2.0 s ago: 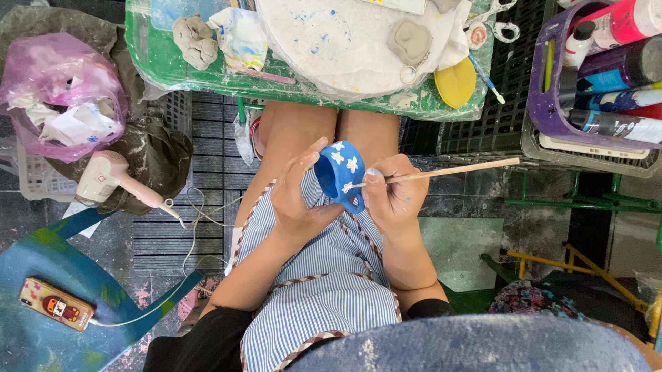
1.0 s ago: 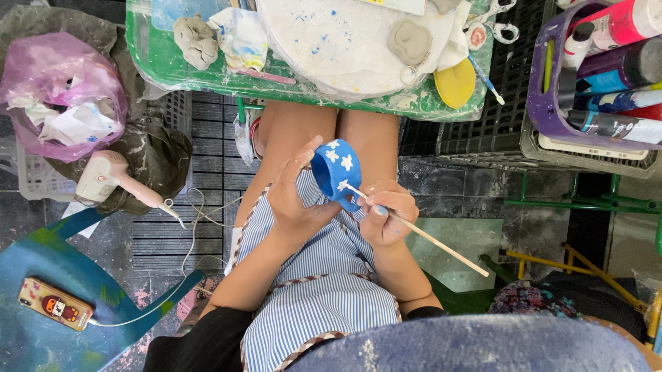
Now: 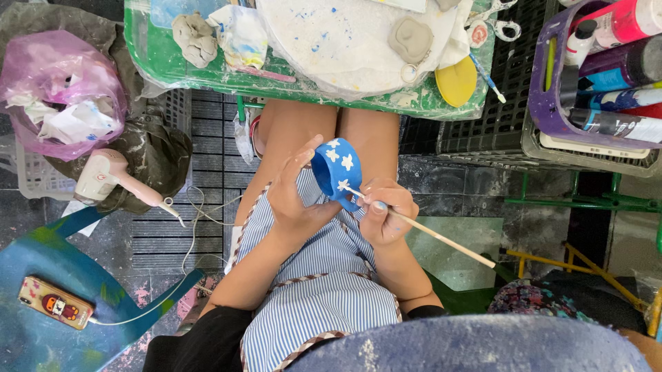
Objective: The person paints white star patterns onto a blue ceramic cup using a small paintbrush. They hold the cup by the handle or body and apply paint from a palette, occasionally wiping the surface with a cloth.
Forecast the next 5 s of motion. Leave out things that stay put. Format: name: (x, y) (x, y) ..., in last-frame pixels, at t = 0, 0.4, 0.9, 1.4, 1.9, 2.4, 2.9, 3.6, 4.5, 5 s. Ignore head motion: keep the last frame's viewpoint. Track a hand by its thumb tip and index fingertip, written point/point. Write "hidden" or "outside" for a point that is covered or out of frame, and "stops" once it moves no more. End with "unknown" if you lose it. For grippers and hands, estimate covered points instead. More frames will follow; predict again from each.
thin wooden paintbrush: (420, 226) (420, 226) (425, 223) (427, 195) (426, 194) (431, 191) (428, 196) (431, 193) (429, 198) (436, 189)
right hand: (376, 201)/(372, 194) (379, 203)/(377, 194) (385, 202)/(379, 195) (384, 186)/(382, 186) (382, 182)/(380, 184) (395, 183)/(387, 184) (385, 186)/(380, 185) (388, 184)/(383, 183) stops

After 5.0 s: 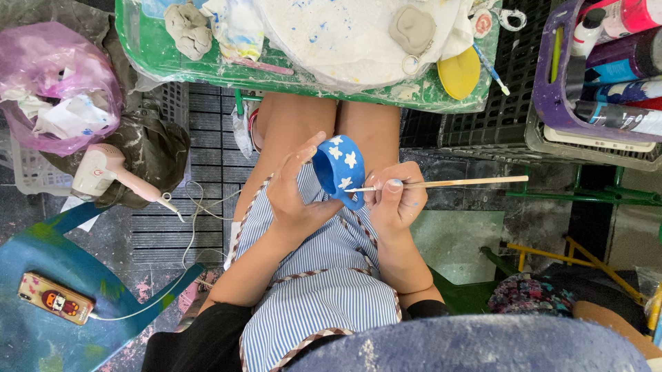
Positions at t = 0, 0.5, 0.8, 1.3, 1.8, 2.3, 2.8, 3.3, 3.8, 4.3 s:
thin wooden paintbrush: (437, 184) (436, 183) (438, 183) (438, 182) (438, 184) (441, 184) (433, 197) (431, 209) (432, 208) (435, 203)
right hand: (393, 181)/(383, 183) (389, 178)/(381, 180) (390, 177)/(381, 178) (397, 177)/(385, 181) (389, 179)/(379, 180) (393, 177)/(383, 179) (381, 185)/(387, 182) (378, 192)/(385, 186) (380, 186)/(387, 184) (386, 187)/(392, 182)

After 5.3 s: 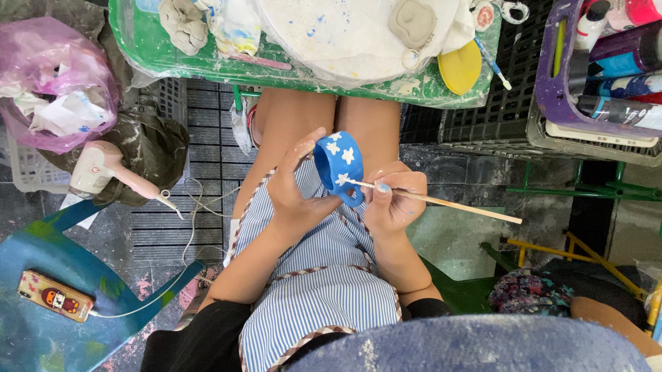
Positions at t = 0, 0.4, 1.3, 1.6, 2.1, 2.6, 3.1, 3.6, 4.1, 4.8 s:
blue ceramic cup with white stars: (338, 165) (340, 165) (331, 165) (331, 168) (363, 138) (359, 131) (346, 135) (328, 130) (255, 105) (275, 113)
thin wooden paintbrush: (433, 200) (432, 206) (439, 187) (381, 180) (389, 180) (386, 175) (376, 176) (361, 167) outside outside
left hand: (357, 186)/(309, 143) (358, 186)/(310, 142) (340, 192)/(309, 132) (342, 194)/(303, 156) (340, 174)/(323, 128) (325, 160)/(328, 145) (330, 158)/(308, 143) (320, 148)/(293, 132) (251, 117)/(216, 105) (272, 129)/(236, 116)
right hand: (381, 183)/(387, 180) (380, 187)/(387, 180) (432, 156)/(415, 147) (338, 195)/(356, 149) (342, 161)/(393, 158) (344, 157)/(387, 142) (352, 163)/(367, 145) (331, 154)/(349, 129) outside outside

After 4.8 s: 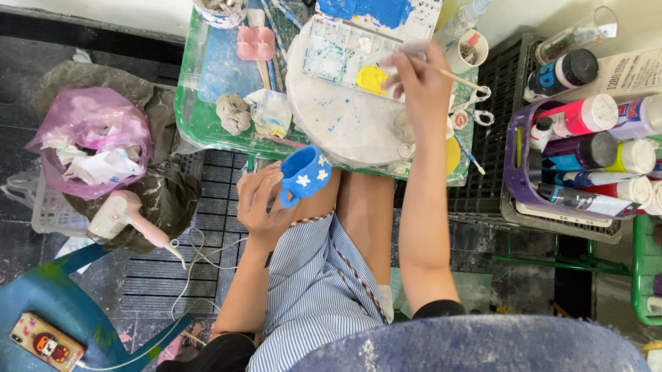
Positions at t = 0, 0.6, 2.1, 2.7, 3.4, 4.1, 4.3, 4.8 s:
blue ceramic cup with white stars: (306, 173) (342, 200) (346, 211) stops
thin wooden paintbrush: (426, 65) (424, 233) (430, 229) (428, 231) (428, 229) (429, 229) (425, 251) (420, 263)
left hand: (301, 185)/(278, 175) (333, 219)/(318, 208) (340, 225)/(324, 218) stops
right hand: (401, 54)/(406, 54) (391, 224)/(390, 217) (403, 221)/(398, 218) (399, 222)/(395, 219) (409, 222)/(401, 217) (416, 224)/(405, 219) (407, 239)/(400, 229) (397, 247)/(394, 233)

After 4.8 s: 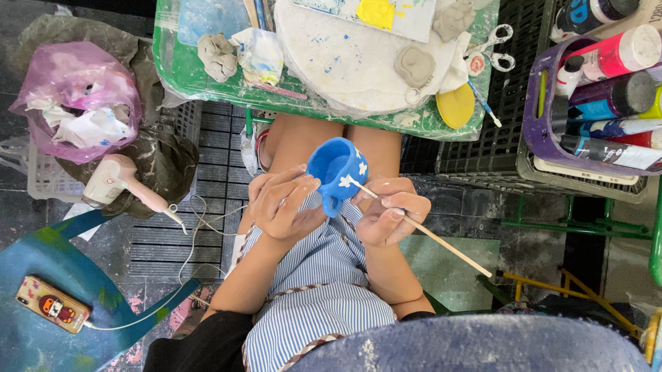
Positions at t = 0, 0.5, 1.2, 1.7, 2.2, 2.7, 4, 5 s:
thin wooden paintbrush: (420, 227) (425, 222) (430, 213) (433, 208) (433, 206) (431, 210) (446, 204) (374, 191)
left hand: (331, 187)/(314, 182) (334, 190)/(314, 183) (335, 191)/(317, 182) (334, 188)/(316, 181) (336, 189)/(317, 181) (335, 189)/(316, 182) (331, 187)/(312, 176) (321, 173)/(313, 123)
right hand: (395, 211)/(392, 196) (400, 207)/(393, 196) (406, 203)/(399, 192) (406, 198)/(398, 188) (409, 199)/(401, 188) (405, 200)/(398, 187) (430, 198)/(417, 188) (334, 179)/(368, 179)

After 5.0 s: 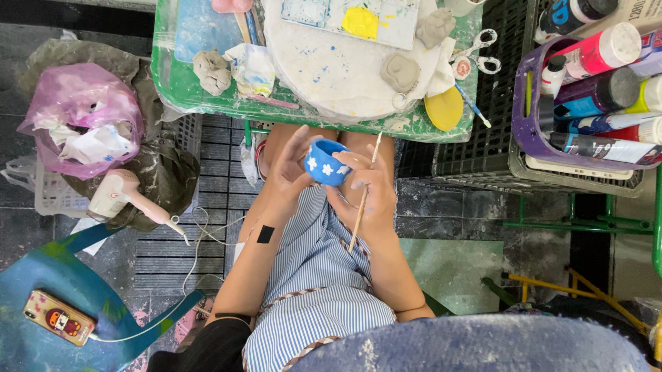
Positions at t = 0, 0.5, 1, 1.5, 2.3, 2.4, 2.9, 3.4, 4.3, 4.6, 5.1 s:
blue ceramic cup with white stars: (327, 162) (328, 176) (331, 181) (324, 173) (322, 167) (322, 168) (328, 173) stops
thin wooden paintbrush: (365, 192) (382, 185) (387, 186) (424, 188) (425, 190) (421, 190) (403, 207) (409, 199) (410, 198) (411, 197) (412, 190)
left hand: (314, 177)/(305, 130) (326, 187)/(316, 152) (328, 195)/(310, 162) (321, 186)/(299, 159) (327, 189)/(306, 169) (326, 190)/(305, 169) (325, 191)/(307, 160) (334, 195)/(310, 168) stops
right hand: (326, 182)/(358, 180) (337, 194)/(373, 177) (339, 188)/(376, 177) (410, 169)/(406, 152) (391, 189)/(383, 186) (387, 187)/(382, 185) (367, 192)/(375, 191) (373, 187)/(376, 186) (372, 186)/(377, 185) (373, 186)/(378, 186) (378, 185)/(381, 186)

